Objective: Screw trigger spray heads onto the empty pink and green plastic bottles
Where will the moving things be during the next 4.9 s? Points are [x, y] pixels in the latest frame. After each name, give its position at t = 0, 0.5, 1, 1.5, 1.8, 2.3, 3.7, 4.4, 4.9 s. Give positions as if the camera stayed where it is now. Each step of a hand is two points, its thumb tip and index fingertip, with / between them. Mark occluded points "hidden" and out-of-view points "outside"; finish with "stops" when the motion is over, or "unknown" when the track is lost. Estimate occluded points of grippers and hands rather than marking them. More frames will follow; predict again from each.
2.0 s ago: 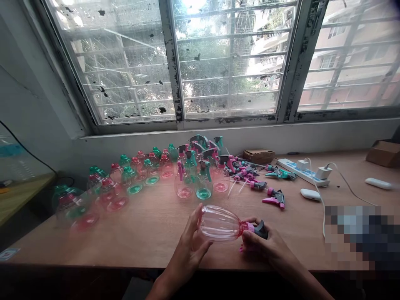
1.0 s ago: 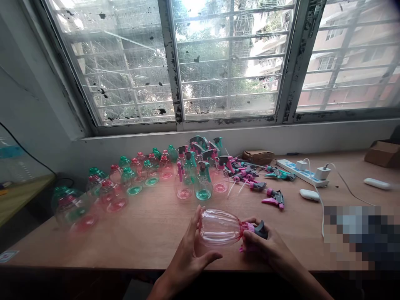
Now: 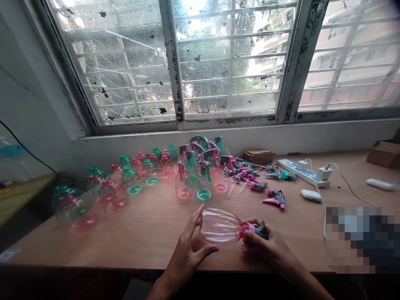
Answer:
clear pink plastic bottle: [221, 227] [221, 228] [220, 225] [220, 224] [221, 221] [223, 218] [221, 226] stops
left hand: [215, 245]/[203, 207] [213, 248]/[203, 209] [214, 246]/[202, 208] [212, 238]/[205, 209] [207, 234]/[206, 215] [206, 232]/[207, 219] [216, 243]/[204, 225] [214, 240]/[204, 221] [215, 247]/[202, 229]

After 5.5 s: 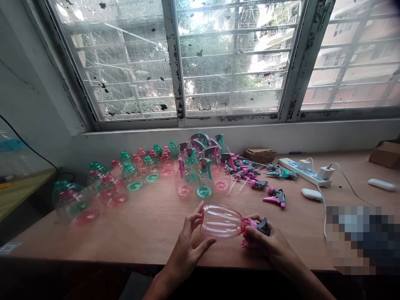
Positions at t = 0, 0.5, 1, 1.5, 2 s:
left hand: [212, 236]/[205, 220] [208, 233]/[206, 215] [209, 235]/[206, 212] [211, 240]/[206, 215] [209, 239]/[207, 215]
right hand: [247, 227]/[247, 223] [246, 229]/[246, 227] [246, 228]/[244, 230] [247, 224]/[242, 236] [250, 224]/[248, 245]

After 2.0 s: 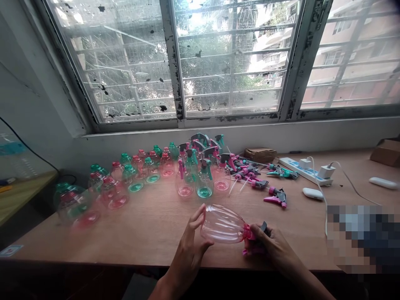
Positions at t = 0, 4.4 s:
clear pink plastic bottle: [223, 224] [174, 174]
pink and grey trigger spray head: [259, 233] [174, 154]
clear green plastic bottle: [152, 172] [206, 236]
left hand: [210, 240]/[207, 216] [216, 263]/[205, 205]

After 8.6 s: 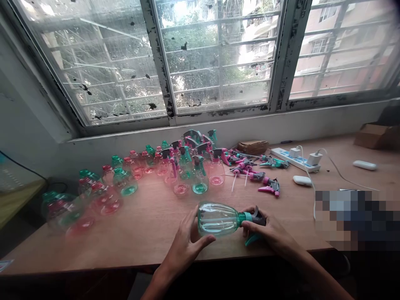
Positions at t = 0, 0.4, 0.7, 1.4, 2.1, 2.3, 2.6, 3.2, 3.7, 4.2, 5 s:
left hand: [212, 234]/[201, 203] [213, 240]/[198, 201] [215, 242]/[198, 199] [212, 235]/[198, 199] [216, 246]/[200, 202] [213, 242]/[197, 199] [214, 244]/[198, 200] [214, 247]/[198, 201] stops

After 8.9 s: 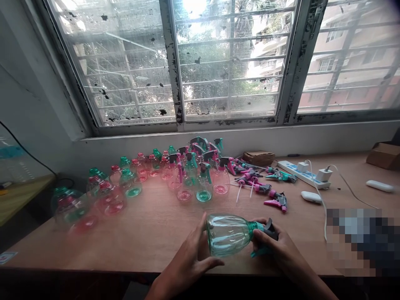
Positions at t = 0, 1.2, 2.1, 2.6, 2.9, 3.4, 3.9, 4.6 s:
left hand: [220, 265]/[206, 211] [220, 268]/[209, 214] [219, 264]/[205, 211] [218, 259]/[206, 210] [217, 257]/[206, 212] [219, 264]/[205, 212] [220, 265]/[207, 211] [216, 257]/[206, 212]

